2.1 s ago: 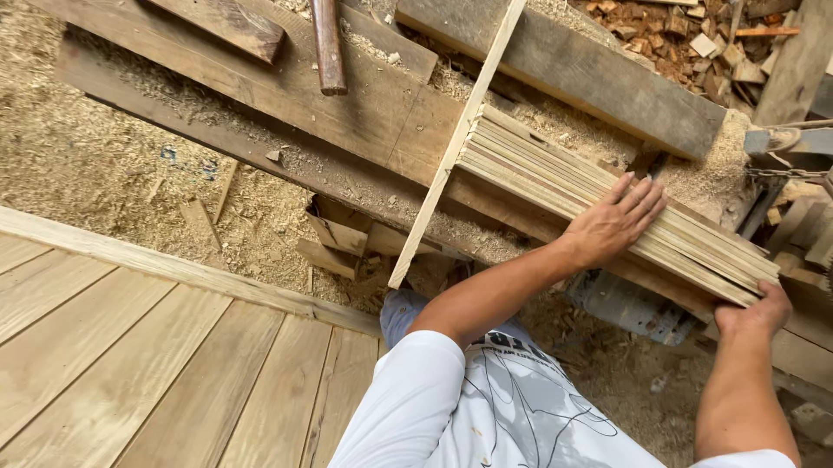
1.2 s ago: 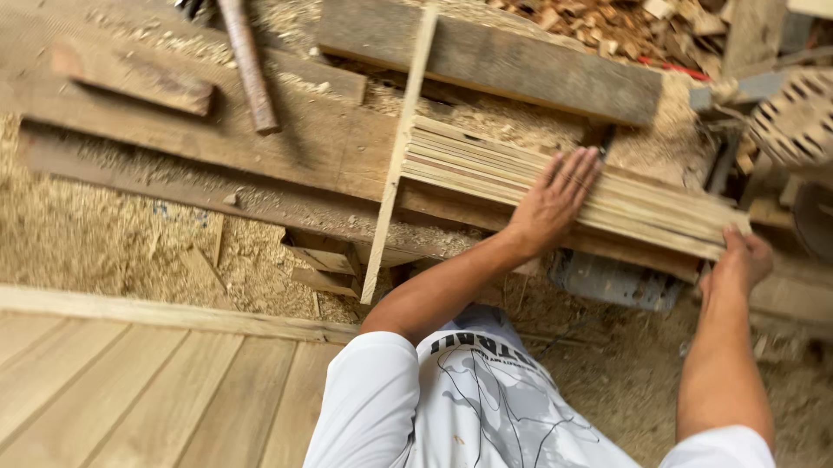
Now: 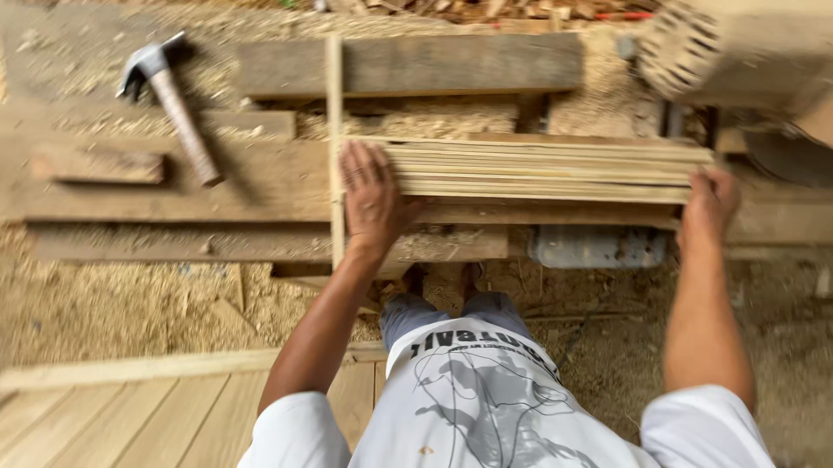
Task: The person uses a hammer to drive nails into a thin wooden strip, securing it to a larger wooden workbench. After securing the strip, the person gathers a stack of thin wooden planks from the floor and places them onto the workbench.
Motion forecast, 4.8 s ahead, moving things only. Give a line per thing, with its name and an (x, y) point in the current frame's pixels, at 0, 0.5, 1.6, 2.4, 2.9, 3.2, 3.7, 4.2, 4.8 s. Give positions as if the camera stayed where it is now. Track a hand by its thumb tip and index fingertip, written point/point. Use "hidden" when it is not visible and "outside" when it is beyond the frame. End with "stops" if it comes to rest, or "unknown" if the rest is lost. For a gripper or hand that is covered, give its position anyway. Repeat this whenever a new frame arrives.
dusty miter saw head with handle: (761, 62) (761, 62) (761, 62) (761, 62) (761, 62) (761, 62) (761, 62) (618, 38) (606, 67)
left hand: (424, 204)/(371, 145) (429, 196)/(368, 137) (423, 199)/(367, 141) (413, 197)/(422, 138) (442, 182)/(428, 132) (513, 205)/(513, 140) (525, 170)/(543, 131) (521, 162)/(533, 129) (521, 195)/(532, 126)
right hand: (693, 166)/(704, 165) (690, 176)/(702, 162) (684, 170)/(707, 153) (683, 174)/(704, 157) (546, 186)/(564, 146) (538, 188)/(557, 150) (643, 228)/(640, 224) outside outside

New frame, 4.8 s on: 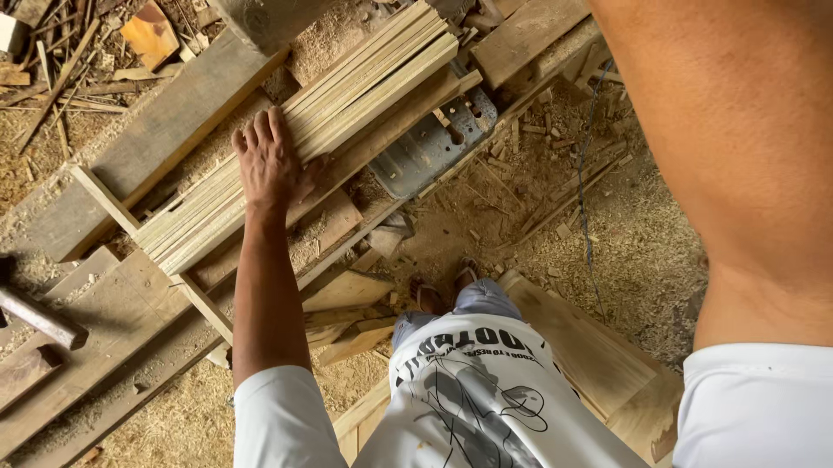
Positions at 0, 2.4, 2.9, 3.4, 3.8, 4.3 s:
stack of thin wooden planks: (299, 137) (294, 152) (292, 154) (287, 158) stops
dusty miter saw head with handle: (280, 16) hidden hidden (367, 50) (369, 52) (403, 64)

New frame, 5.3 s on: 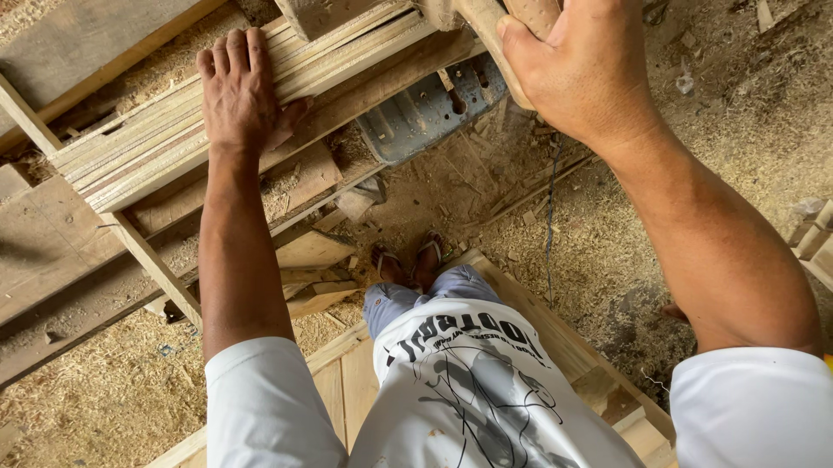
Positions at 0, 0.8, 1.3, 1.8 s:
stack of thin wooden planks: (247, 94) (245, 99) (262, 86) (264, 87)
dusty miter saw head with handle: (442, 13) (451, 33) hidden hidden
right hand: (519, 31)/(537, 0) (531, 62)/(549, 25) unknown

